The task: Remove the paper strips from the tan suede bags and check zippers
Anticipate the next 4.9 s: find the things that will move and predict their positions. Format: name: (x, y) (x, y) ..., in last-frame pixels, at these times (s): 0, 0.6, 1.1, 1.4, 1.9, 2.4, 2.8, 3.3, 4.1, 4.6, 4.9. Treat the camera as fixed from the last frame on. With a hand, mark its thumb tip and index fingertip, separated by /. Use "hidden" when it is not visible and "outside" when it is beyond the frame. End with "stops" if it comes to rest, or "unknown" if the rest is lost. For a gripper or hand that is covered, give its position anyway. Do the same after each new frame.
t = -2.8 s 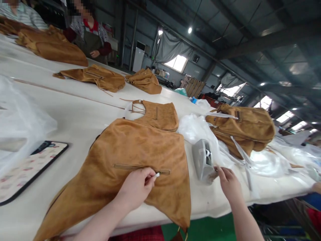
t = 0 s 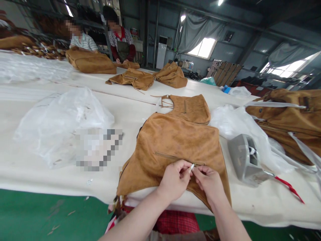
tan suede shoulder bag: (177, 152) (177, 152) (177, 152) (177, 152) (177, 152) (177, 152) (177, 152) (186, 154) (183, 152) stops
short white paper sleeve: (192, 167) (196, 168) (193, 168) (191, 166) (193, 166) (193, 173) (198, 172) (201, 168) (202, 166) hidden hidden
left hand: (191, 171)/(195, 170) (197, 173)/(194, 180) (193, 171)/(194, 167) (190, 166)/(193, 169) (191, 175)/(197, 167) (189, 179)/(192, 173) (185, 167)/(187, 165) (198, 160)/(196, 160) (199, 164)/(198, 163) (198, 160)/(200, 157) (201, 158)/(197, 152)
right hand: (191, 167)/(192, 174) (198, 169)/(196, 173) (196, 168)/(198, 177) (193, 168)/(193, 174) (195, 167)/(194, 175) (195, 166)/(196, 178) (195, 174)/(195, 178) (203, 171)/(200, 172) (204, 168)/(202, 169) (205, 171)/(202, 171) (204, 171)/(202, 171)

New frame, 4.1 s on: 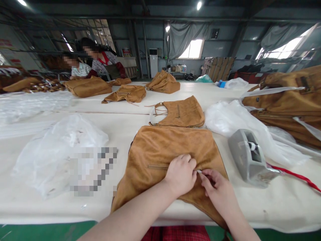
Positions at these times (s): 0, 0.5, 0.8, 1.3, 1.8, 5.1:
long white paper strip: (308, 129) (308, 129) (308, 129) (308, 129) (308, 129) outside
left hand: (195, 171)/(193, 170) (194, 166)/(196, 162) (197, 164)/(193, 157) (175, 186)/(167, 147) (176, 187)/(168, 147) unknown
right hand: (201, 174)/(200, 175) (202, 178)/(200, 178) (202, 178)/(201, 178) (194, 176)/(192, 174) (190, 174)/(192, 173) (302, 152)/(296, 153)

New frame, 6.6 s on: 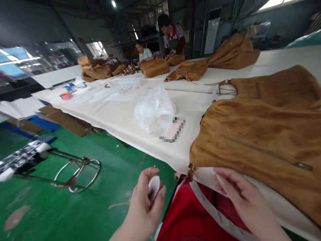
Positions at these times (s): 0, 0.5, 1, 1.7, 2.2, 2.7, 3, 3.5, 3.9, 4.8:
long white paper strip: (154, 187) (183, 204) (183, 178) (172, 198) (165, 199) (170, 211) (168, 212) (169, 207) (170, 200) (177, 180)
left hand: (162, 189)/(160, 177) (187, 207)/(187, 207) (181, 180)/(185, 179) (173, 194)/(173, 198) (165, 196)/(166, 199) (169, 211)/(171, 210) (170, 208)/(170, 208) (170, 205)/(169, 203) (171, 199)/(168, 199) (179, 178)/(174, 182)
right hand: (217, 181)/(211, 175) (191, 171)/(191, 176) (196, 199)/(195, 206) (201, 174)/(201, 175) (203, 174)/(203, 177) (199, 177)/(200, 179) (197, 180)/(199, 181) (189, 188)/(190, 188) (182, 191)/(180, 190) (183, 181)/(179, 181)

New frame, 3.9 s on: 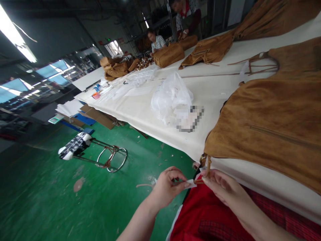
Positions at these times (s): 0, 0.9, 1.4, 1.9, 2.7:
long white paper strip: (190, 185) (197, 168) (205, 161) (203, 161) (203, 168)
left hand: (191, 184)/(188, 184) (198, 166)/(194, 169) (206, 160)/(202, 162) (200, 162)/(202, 165) (200, 166)/(202, 176)
right hand: (203, 178)/(200, 177) (203, 169)/(198, 169) (210, 164)/(204, 167) (206, 160)/(207, 172) (206, 163)/(211, 178)

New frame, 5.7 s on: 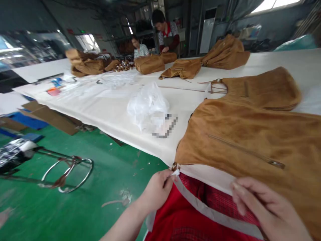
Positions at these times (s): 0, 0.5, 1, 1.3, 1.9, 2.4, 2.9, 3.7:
long white paper strip: (175, 174) (175, 174) (176, 174) (175, 176) (175, 176) (173, 175) (174, 175) (172, 192)
left hand: (175, 176)/(176, 186) (172, 180)/(174, 186) (174, 176)/(173, 185) (177, 171)/(174, 185) (174, 171)/(174, 187) (171, 185)/(173, 183) (175, 176)/(174, 186) (182, 188)/(183, 197)
right hand: (222, 185)/(223, 197) (175, 177)/(180, 189) (177, 181)/(181, 191) (178, 180)/(178, 188) (175, 174)/(178, 184) (174, 174)/(179, 189) (176, 178)/(177, 189) (176, 173)/(170, 180)

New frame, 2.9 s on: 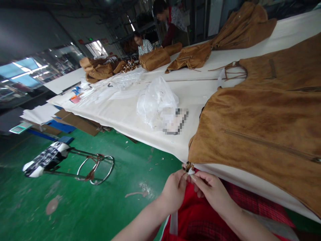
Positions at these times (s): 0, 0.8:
long white paper strip: (190, 173) (189, 191)
left hand: (190, 174)/(190, 184) (199, 187)/(201, 196)
right hand: (191, 175)/(193, 187) (191, 171)/(185, 177)

